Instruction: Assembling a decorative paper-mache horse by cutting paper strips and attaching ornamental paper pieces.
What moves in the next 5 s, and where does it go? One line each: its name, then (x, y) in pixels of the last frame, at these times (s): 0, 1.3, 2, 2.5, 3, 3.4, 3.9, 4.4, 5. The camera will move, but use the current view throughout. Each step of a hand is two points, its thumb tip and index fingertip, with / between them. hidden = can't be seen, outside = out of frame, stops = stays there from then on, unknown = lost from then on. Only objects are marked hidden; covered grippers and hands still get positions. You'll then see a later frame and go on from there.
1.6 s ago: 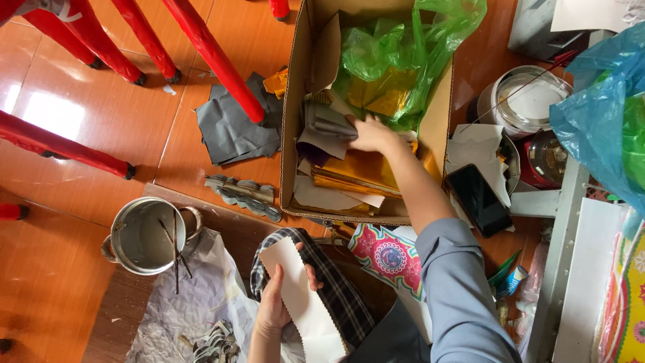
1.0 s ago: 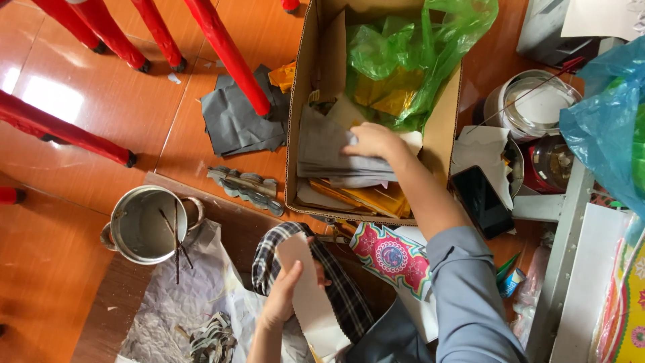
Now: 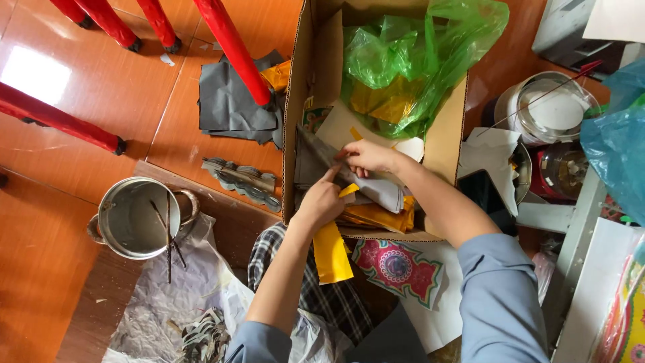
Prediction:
cardboard box: (375, 121) (375, 121) (375, 121) (375, 121) (375, 121) (375, 121) (376, 144) (420, 43) (390, 252)
gold paper strips with white backing: (331, 242) (335, 246) (336, 252) (246, 348) outside outside outside outside outside
white-backed gold paper pieces: (363, 136) (365, 156) (423, 191) (288, 356) outside outside hidden hidden hidden
stack of grey paper sheets: (328, 163) (338, 165) (344, 166) (371, 130) stops
left hand: (342, 200)/(339, 197) (344, 202)/(341, 198) (343, 209)/(345, 201) (232, 319)/(241, 306) outside/(213, 353) outside outside outside outside/(198, 362)
right hand: (347, 161)/(336, 158) (359, 146)/(360, 138) (427, 173)/(432, 171) (251, 328)/(246, 320) outside outside (339, 265)/(338, 248) (389, 117)/(400, 108) (341, 185)/(338, 177)

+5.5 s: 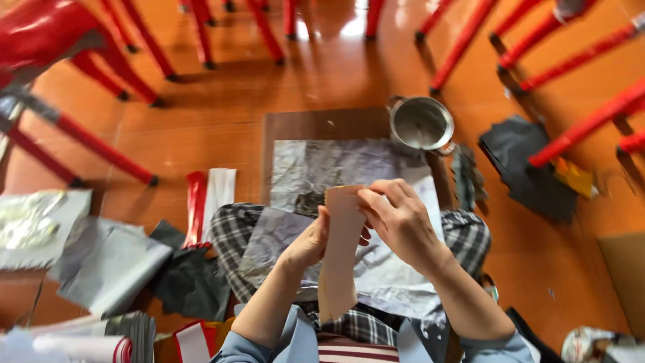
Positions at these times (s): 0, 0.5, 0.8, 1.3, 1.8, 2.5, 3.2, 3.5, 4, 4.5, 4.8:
gold paper strips with white backing: (341, 250) (326, 257) (326, 256) (325, 258) (328, 261) (358, 206) (358, 208) (363, 204) (365, 208) stops
left hand: (332, 205)/(360, 213) (321, 208)/(342, 198) (316, 206)/(351, 210) (316, 207)/(353, 220) (320, 208)/(352, 218) (312, 218)/(314, 205) (309, 219)/(301, 188) (311, 215)/(299, 200) (325, 218)/(313, 213) (319, 214)/(306, 209) (309, 210)/(295, 195)
right hand: (361, 202)/(358, 193) (346, 202)/(349, 205) (341, 206)/(337, 204) (342, 206)/(340, 206) (331, 203)/(330, 200) (412, 183)/(406, 187) (413, 198)/(410, 198) (419, 200)/(415, 203) (420, 207)/(415, 210) stops

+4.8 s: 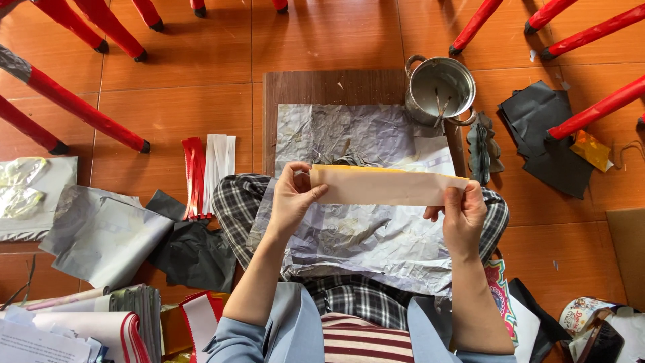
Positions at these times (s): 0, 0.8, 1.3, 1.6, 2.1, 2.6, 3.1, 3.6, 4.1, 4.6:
gold paper strips with white backing: (388, 187) (387, 191) (385, 188) (375, 200) (379, 220) (369, 234) (361, 227) (363, 222) (367, 228) (362, 232)
left hand: (327, 185)/(310, 168) (328, 196)/(327, 170) (325, 191)/(318, 159) (314, 194)/(315, 190) (305, 230)/(300, 238) (367, 230)/(383, 216) (368, 235)/(367, 236) (367, 211)/(371, 223) (370, 211)/(376, 230) (368, 215)/(372, 232)
right hand: (452, 188)/(445, 192) (451, 183)/(446, 186) (446, 183)/(442, 185) (429, 205)/(433, 204) (444, 215)/(444, 217) (420, 216)/(413, 229) (420, 193)/(406, 182) (362, 202)/(363, 199) (369, 194)/(370, 205) (377, 182)/(381, 190)

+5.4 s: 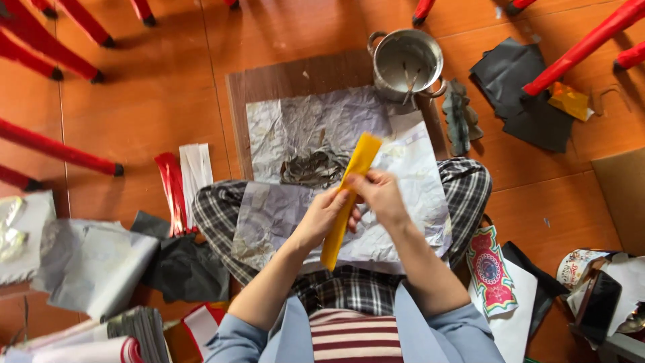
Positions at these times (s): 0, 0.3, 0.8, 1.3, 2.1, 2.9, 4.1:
gold paper strips with white backing: (349, 200) (360, 176) (374, 174) (407, 166) (388, 210) (324, 148) (289, 204)
gold-handled scissors: hidden hidden hidden hidden (534, 232) (495, 227) (518, 216)
left hand: (349, 189)/(359, 199) (348, 192)/(355, 203) (353, 202)/(361, 209) (353, 211)/(359, 214) (340, 224)/(340, 232) (304, 182)/(301, 178) (276, 160)/(278, 164)
right hand: (343, 176)/(347, 184) (337, 185)/(342, 196) (348, 189)/(348, 191) (383, 175)/(383, 185) (441, 190)/(441, 208) (499, 246)/(501, 238) (486, 254)/(487, 228)

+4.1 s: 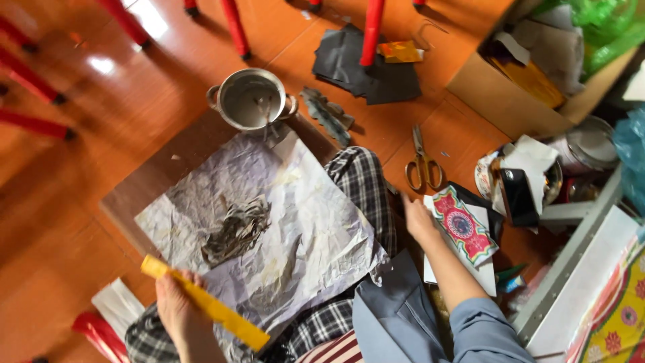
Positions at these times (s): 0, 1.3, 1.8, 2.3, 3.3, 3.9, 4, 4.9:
gold paper strips with white backing: (207, 302) (195, 324) (190, 343) (201, 329) (226, 299) (219, 296) (220, 294) (212, 276)
black-handled pinking shears: hidden (260, 273) (270, 279) (276, 276) (248, 284) (246, 288) (248, 284) (242, 287)
left hand: (166, 274)/(173, 274) (190, 278)/(196, 272) (203, 293)/(204, 303) (211, 278)/(218, 287) (181, 264)/(200, 265) (181, 266)/(201, 272) (179, 267)/(201, 272) (185, 272)/(212, 273)
right hand: (416, 212)/(405, 191) (270, 318)/(240, 262) (283, 317)/(256, 268) (276, 305)/(262, 276) (241, 316)/(233, 278) (244, 320)/(232, 278) (246, 314)/(235, 281) (234, 318)/(225, 281)

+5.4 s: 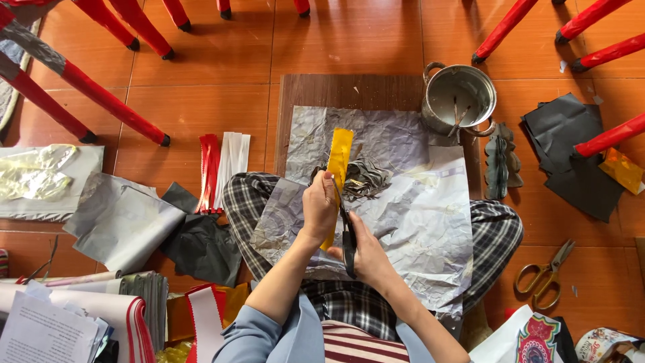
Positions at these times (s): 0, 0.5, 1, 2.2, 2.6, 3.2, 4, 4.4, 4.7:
gold paper strips with white backing: (336, 184) (342, 175) (334, 169) (334, 175) (332, 171) (332, 176) (314, 179) (202, 129) (178, 168)
black-handled pinking shears: (348, 228) (351, 223) (344, 228) (342, 232) (344, 229) (345, 232) (343, 239) (352, 232) (365, 223)
left hand: (327, 173)/(331, 188) (336, 179)/(345, 199) (324, 174)/(330, 190) (322, 178)/(328, 190) (320, 175)/(331, 190) (324, 179)/(324, 195) (324, 166)/(328, 165) (210, 140)/(209, 125) (185, 192)/(187, 185)
right hand: (324, 250)/(344, 209) (327, 244)/(342, 207) (325, 243)/(338, 213) (323, 256)/(340, 213) (326, 244)/(338, 214) (325, 255)/(336, 213) (332, 258)/(334, 235) (347, 254)/(346, 233) (365, 250)/(366, 223)

